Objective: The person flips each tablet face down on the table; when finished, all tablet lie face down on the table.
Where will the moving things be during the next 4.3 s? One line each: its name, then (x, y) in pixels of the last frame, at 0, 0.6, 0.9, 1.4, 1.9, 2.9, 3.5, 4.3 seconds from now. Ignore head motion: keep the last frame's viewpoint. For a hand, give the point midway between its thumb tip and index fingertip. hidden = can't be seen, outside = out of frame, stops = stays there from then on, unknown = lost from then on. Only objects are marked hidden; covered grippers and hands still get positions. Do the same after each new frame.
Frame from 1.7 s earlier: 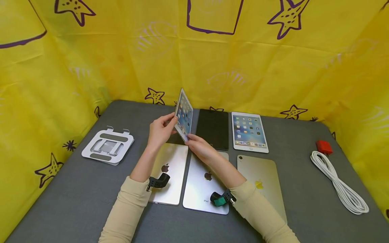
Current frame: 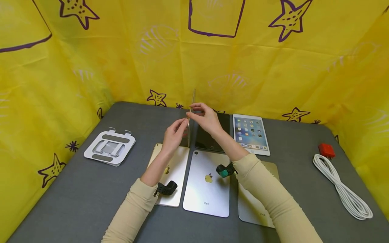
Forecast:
small gold tablet with white front: (191, 116) (197, 119) (199, 119) (202, 120) (197, 122) (181, 125) stops
left hand: (185, 120) (189, 130) (189, 131) (189, 131) (182, 131) (165, 128) (166, 130) (199, 128)
right hand: (186, 110) (196, 109) (202, 112) (208, 116) (208, 123) (192, 132) (190, 132) (216, 127)

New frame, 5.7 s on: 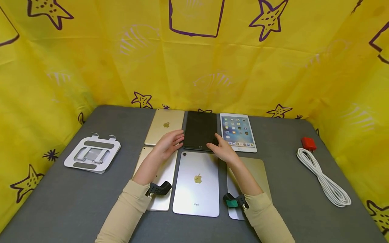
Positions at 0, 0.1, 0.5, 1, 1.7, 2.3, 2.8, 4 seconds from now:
dark gray tablet with black front: (201, 130) (200, 129) (200, 128) (196, 126) (199, 122) (205, 121) (206, 121) (208, 123)
left hand: (179, 132) (179, 131) (180, 130) (181, 124) (192, 120) (202, 122) (203, 122) (199, 135)

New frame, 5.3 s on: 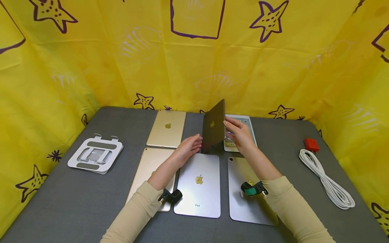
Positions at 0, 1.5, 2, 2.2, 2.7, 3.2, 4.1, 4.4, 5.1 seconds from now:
dark gray tablet with black front: (213, 126) (203, 132) stops
left hand: (198, 138) (187, 137) (188, 138) (188, 138) (193, 140) (217, 143) (224, 143) stops
right hand: (224, 120) (219, 135) (216, 138) (216, 138) (216, 139) (235, 134) (254, 143) (254, 144) (250, 144)

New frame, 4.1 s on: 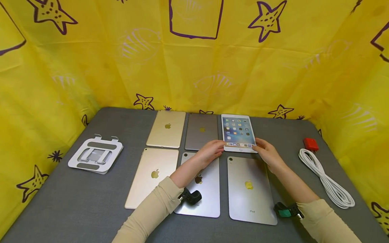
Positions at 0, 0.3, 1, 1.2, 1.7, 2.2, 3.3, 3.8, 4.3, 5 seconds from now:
small gold tablet with white front: (238, 132) (238, 133) (236, 132) (234, 131) (231, 128) (226, 125) (228, 123) (231, 123) (232, 124) (234, 125)
left hand: (223, 143) (223, 142) (223, 142) (221, 140) (223, 132) (223, 129) (228, 129) (230, 129) (229, 135) (229, 146)
right hand: (253, 143) (254, 144) (250, 144) (248, 144) (240, 144) (231, 142) (231, 120) (228, 116) (231, 116) (237, 116)

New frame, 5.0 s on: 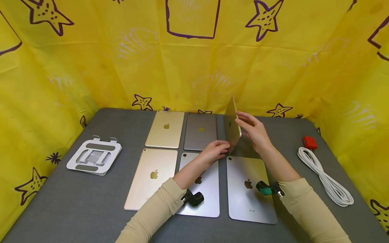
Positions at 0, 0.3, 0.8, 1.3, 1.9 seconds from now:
small gold tablet with white front: (232, 125) (234, 125) (239, 127) (241, 130) (240, 135)
right hand: (236, 115) (241, 117) (251, 122) (257, 131) (256, 140)

